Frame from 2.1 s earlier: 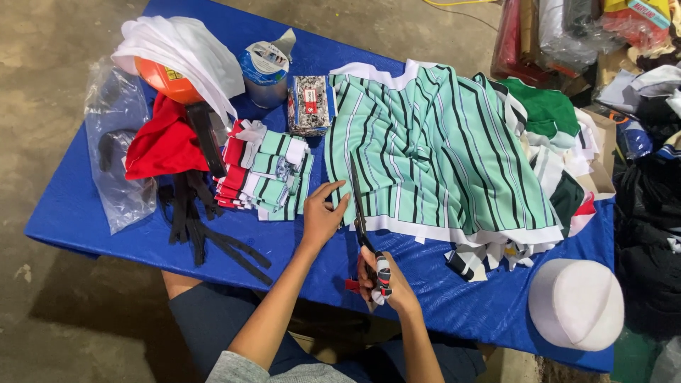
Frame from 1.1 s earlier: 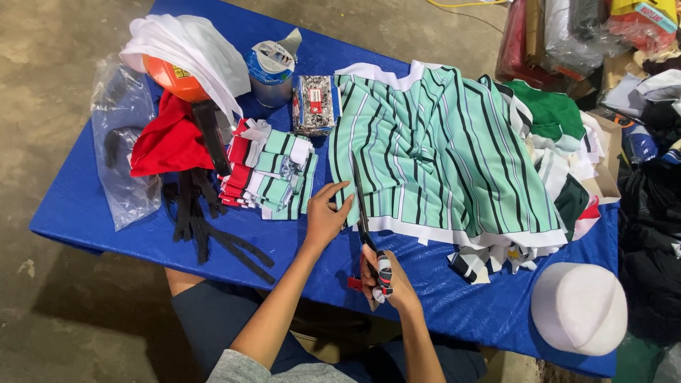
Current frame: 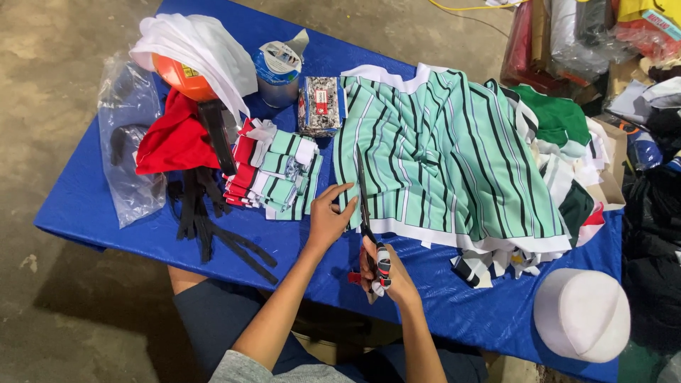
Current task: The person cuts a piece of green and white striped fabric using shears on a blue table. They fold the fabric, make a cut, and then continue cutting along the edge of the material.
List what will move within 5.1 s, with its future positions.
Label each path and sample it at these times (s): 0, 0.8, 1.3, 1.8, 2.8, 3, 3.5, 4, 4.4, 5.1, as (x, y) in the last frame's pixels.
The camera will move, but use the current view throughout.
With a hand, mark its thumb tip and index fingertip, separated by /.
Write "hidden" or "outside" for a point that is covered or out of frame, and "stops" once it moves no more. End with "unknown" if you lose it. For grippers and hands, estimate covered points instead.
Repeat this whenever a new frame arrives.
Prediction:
black shears with cloth-wrapped handles: (367, 226) (367, 219) (367, 225) (368, 239) (365, 245) (365, 244) (366, 241) (365, 239) (366, 238) (368, 228)
right hand: (356, 241)/(360, 270) (357, 230)/(359, 260) (368, 238)/(362, 270) (369, 259)/(369, 292) (361, 258)/(369, 294) (363, 259)/(367, 293) (364, 256)/(366, 290) (365, 253)/(366, 288) (365, 252)/(367, 287) (361, 243)/(364, 273)

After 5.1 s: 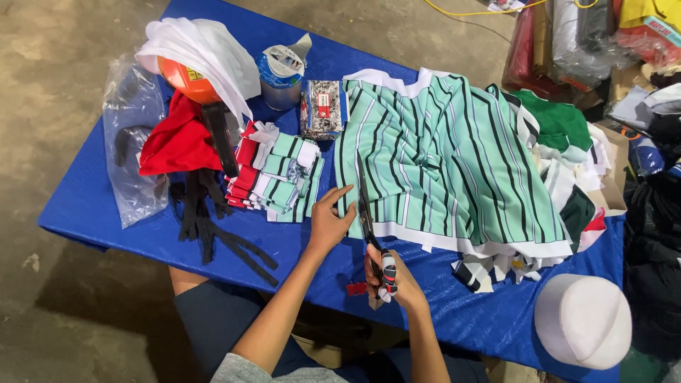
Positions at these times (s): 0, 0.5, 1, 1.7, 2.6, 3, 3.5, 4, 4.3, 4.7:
black shears with cloth-wrapped handles: (369, 232) (367, 229) (366, 230) (365, 227) (363, 219) (363, 220) (362, 218) (371, 240) (402, 275) (430, 244)
left hand: (351, 204)/(353, 185) (351, 202)/(351, 182) (349, 203)/(351, 181) (349, 203)/(351, 182) (349, 204)/(351, 182) (349, 204)/(351, 182) (348, 204)/(350, 181) (349, 200)/(351, 183) (355, 208)/(347, 189) (404, 246)/(404, 225)
right hand: (362, 246)/(364, 276) (354, 246)/(357, 275) (356, 246)/(360, 275) (358, 238)/(354, 270) (354, 229)/(356, 264) (354, 229)/(354, 264) (356, 227)/(356, 262) (367, 252)/(376, 287) (415, 302)/(420, 330) (433, 268)/(423, 294)

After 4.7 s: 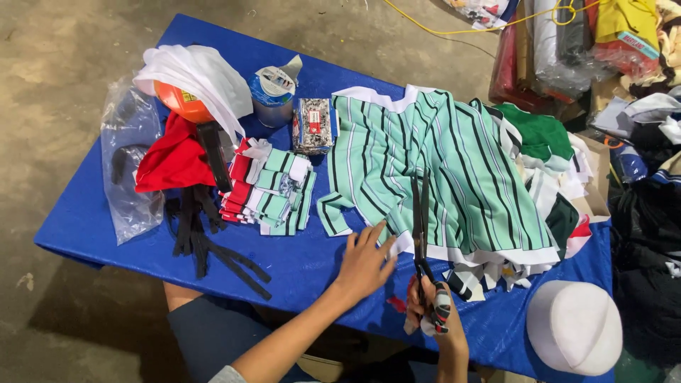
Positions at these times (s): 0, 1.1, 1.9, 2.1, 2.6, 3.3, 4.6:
black shears with cloth-wrapped handles: (420, 253) (396, 277) (396, 276) (393, 273) (382, 256) (384, 255) (378, 251)
left hand: (396, 255)/(395, 235) (362, 220)/(353, 204) (358, 217)/(359, 211) (355, 216)/(357, 209) (355, 219)/(361, 210) (355, 225)/(363, 217) (348, 224)/(361, 219)
right hand: (423, 277)/(415, 303) (408, 301)/(413, 334) (402, 298)/(412, 326) (400, 297)/(412, 327) (383, 275)/(399, 308) (385, 278)/(401, 307) (377, 272)/(393, 302)

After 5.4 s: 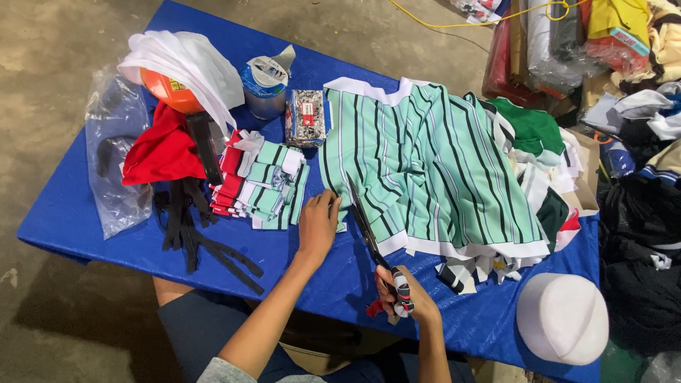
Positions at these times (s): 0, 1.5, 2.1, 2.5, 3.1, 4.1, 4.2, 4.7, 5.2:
black shears with cloth-wrapped handles: (371, 245) (366, 247) (365, 245) (364, 247) (362, 242) (361, 233) (361, 233) (362, 239) (364, 240)
left hand: (339, 200)/(336, 206) (350, 212)/(350, 206) (350, 213)/(351, 206) (350, 213)/(351, 206) (349, 214)/(351, 208) (348, 215)/(351, 208) (345, 214)/(350, 208) (339, 195)/(339, 199) (343, 195)/(325, 210)
right hand: (376, 267)/(387, 296) (370, 266)/(379, 298) (366, 264)/(378, 295) (363, 265)/(376, 295) (360, 259)/(374, 290) (356, 250)/(362, 281) (356, 253)/(363, 280) (366, 257)/(370, 287) (367, 258)/(372, 288)

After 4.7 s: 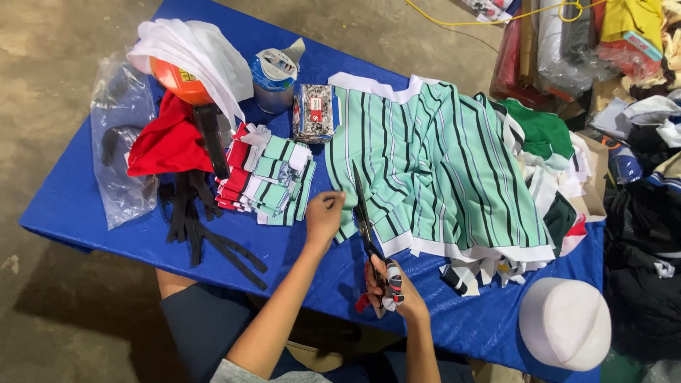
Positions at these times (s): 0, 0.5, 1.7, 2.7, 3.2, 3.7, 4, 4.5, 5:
left hand: (344, 193)/(344, 197) (348, 193)/(329, 208) (352, 198)/(326, 213) (353, 200)/(327, 215) (354, 200)/(328, 216) (354, 201)/(328, 216) (354, 202)/(327, 217) (354, 203)/(327, 217) (348, 205)/(340, 219)
right hand: (371, 257)/(374, 287) (372, 257)/(375, 288) (367, 259)/(375, 290) (362, 258)/(370, 288) (363, 255)/(370, 287) (363, 255)/(370, 286) (359, 255)/(369, 285) (359, 251)/(371, 282) (357, 247)/(364, 279)

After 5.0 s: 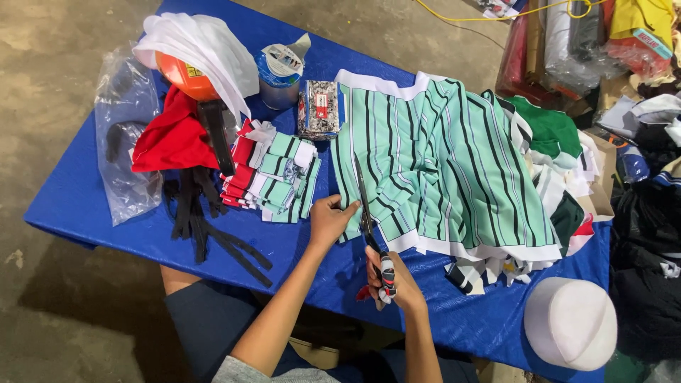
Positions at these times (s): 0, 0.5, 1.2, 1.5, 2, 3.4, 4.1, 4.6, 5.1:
left hand: (353, 204)/(345, 218) (353, 204)/(345, 219) (354, 204)/(341, 219) (353, 204)/(341, 219) (354, 205)/(341, 220) (352, 177)/(338, 178) (350, 182)/(344, 192) (343, 192)/(354, 182) (353, 191)/(354, 185)
right hand: (363, 246)/(369, 279) (362, 242)/(368, 274) (359, 242)/(366, 270) (359, 238)/(366, 270) (361, 235)/(367, 268) (372, 234)/(376, 263) (374, 240)/(377, 272) (372, 243)/(383, 276) (374, 252)/(380, 282)

